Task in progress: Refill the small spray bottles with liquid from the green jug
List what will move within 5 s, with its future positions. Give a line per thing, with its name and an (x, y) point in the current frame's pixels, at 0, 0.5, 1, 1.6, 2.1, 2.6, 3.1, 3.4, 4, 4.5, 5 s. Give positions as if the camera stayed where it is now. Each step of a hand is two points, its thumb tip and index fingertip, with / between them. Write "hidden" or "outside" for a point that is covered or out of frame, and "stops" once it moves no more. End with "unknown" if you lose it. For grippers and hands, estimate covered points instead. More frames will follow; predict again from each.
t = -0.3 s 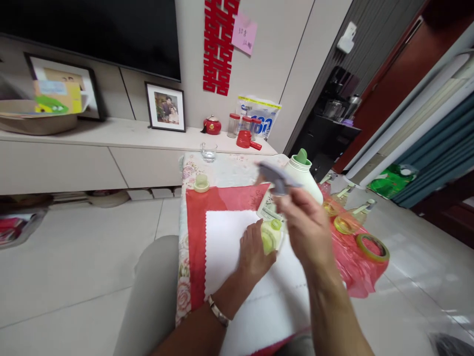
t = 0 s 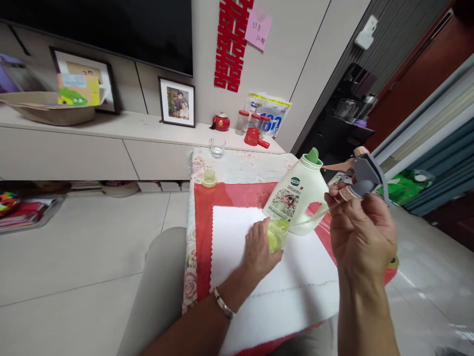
grey trigger spray head with tube: (364, 176) (306, 192) (294, 208) (302, 207) (295, 213) (293, 212) (290, 212) (290, 214) (286, 214) stops
left hand: (277, 250)/(270, 219) (277, 250)/(270, 219) (277, 250)/(270, 219) (277, 250)/(270, 220) (276, 251)/(270, 220) (276, 250)/(270, 220) (277, 250)/(270, 220) (278, 246)/(269, 215) (278, 239)/(279, 216) stops
right hand: (346, 196)/(347, 188) (300, 208)/(302, 199) (288, 223)/(289, 212) (292, 223)/(295, 213) (287, 227)/(290, 216) (286, 227)/(288, 214) (283, 227)/(285, 216) (283, 228)/(286, 216) (286, 227)/(285, 217) (284, 227)/(284, 216) (281, 225)/(284, 216)

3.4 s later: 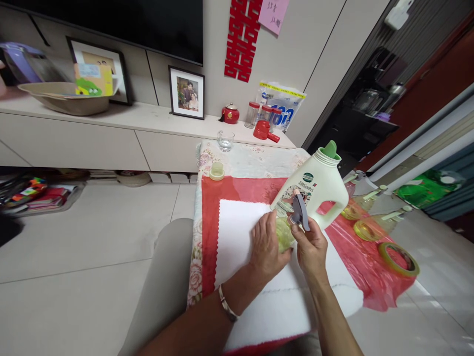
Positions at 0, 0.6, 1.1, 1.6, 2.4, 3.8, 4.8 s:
small yellow spray bottle: (284, 233) (287, 233) (288, 232) (287, 233) (286, 232) (285, 234) (294, 244)
grey trigger spray head with tube: (299, 212) (296, 211) (296, 209) (295, 210) (295, 211) (298, 213) (313, 223)
left hand: (286, 245)/(277, 212) (287, 237)/(289, 214) (286, 237)/(287, 213) (286, 236)/(287, 212) (285, 237)/(288, 216) (285, 237)/(286, 213) (291, 256)/(289, 222)
right hand: (292, 227)/(296, 214) (296, 225)/(295, 215) (293, 225)/(294, 214) (291, 223)/(293, 214) (290, 224)/(290, 213) (286, 223)/(286, 218) (297, 253)/(297, 225)

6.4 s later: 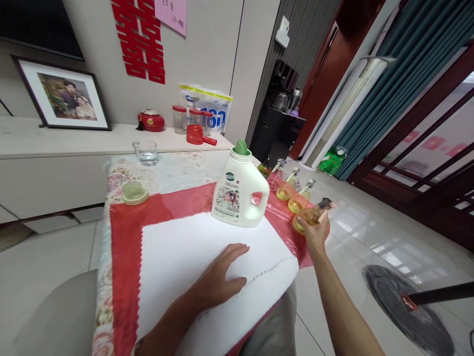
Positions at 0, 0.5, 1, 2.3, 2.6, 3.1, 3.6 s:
small yellow spray bottle: (306, 220) (305, 221) (304, 222) (306, 234) stops
grey trigger spray head with tube: (323, 206) (321, 205) (318, 205) (323, 216) stops
left hand: (238, 281)/(249, 250) (236, 281)/(250, 252) (236, 280)/(250, 255) (203, 302)/(190, 251) (207, 307)/(199, 254) (206, 311)/(201, 256) (199, 309)/(194, 258)

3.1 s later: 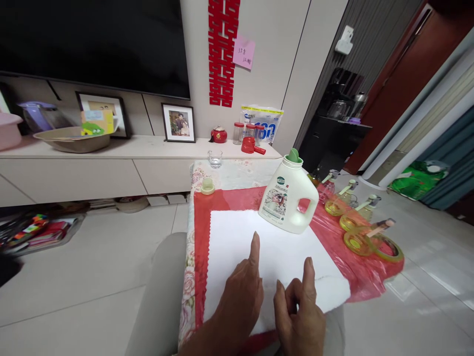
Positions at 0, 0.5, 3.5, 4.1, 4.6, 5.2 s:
small yellow spray bottle: (358, 241) (358, 241) (324, 240) (294, 247) (282, 264) (278, 259)
grey trigger spray head with tube: (381, 226) (381, 226) (355, 225) (307, 212) (291, 212) (277, 201)
left hand: (254, 283)/(255, 238) (249, 280)/(250, 237) (307, 272)/(298, 229) unknown
right hand: (283, 284)/(311, 258) (285, 283)/(308, 257) (348, 234)/(354, 217) (296, 265)/(299, 229) (291, 290)/(280, 236) (280, 277)/(282, 235)

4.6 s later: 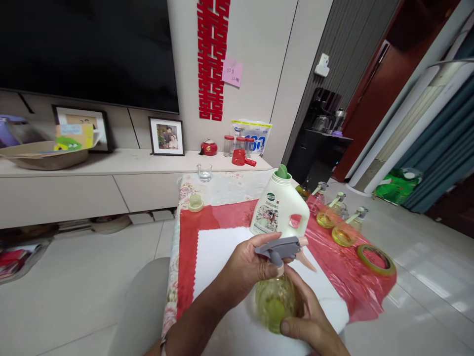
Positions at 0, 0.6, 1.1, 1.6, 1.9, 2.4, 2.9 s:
small yellow spray bottle: (276, 301) (273, 291) (282, 289) (336, 216) (321, 190) (312, 183) (311, 179)
grey trigger spray head with tube: (280, 249) (270, 235) (215, 199) (225, 221) stops
left hand: (288, 272)/(283, 237) (281, 255)/(274, 233) (225, 209)/(221, 205) (233, 228)/(229, 225) (235, 229)/(230, 226) stops
right hand: (287, 330)/(273, 259) (274, 311)/(276, 257) (282, 309)/(285, 259) (322, 227)/(337, 194) (310, 199)/(321, 171) (308, 193)/(309, 165) (312, 190)/(305, 163)

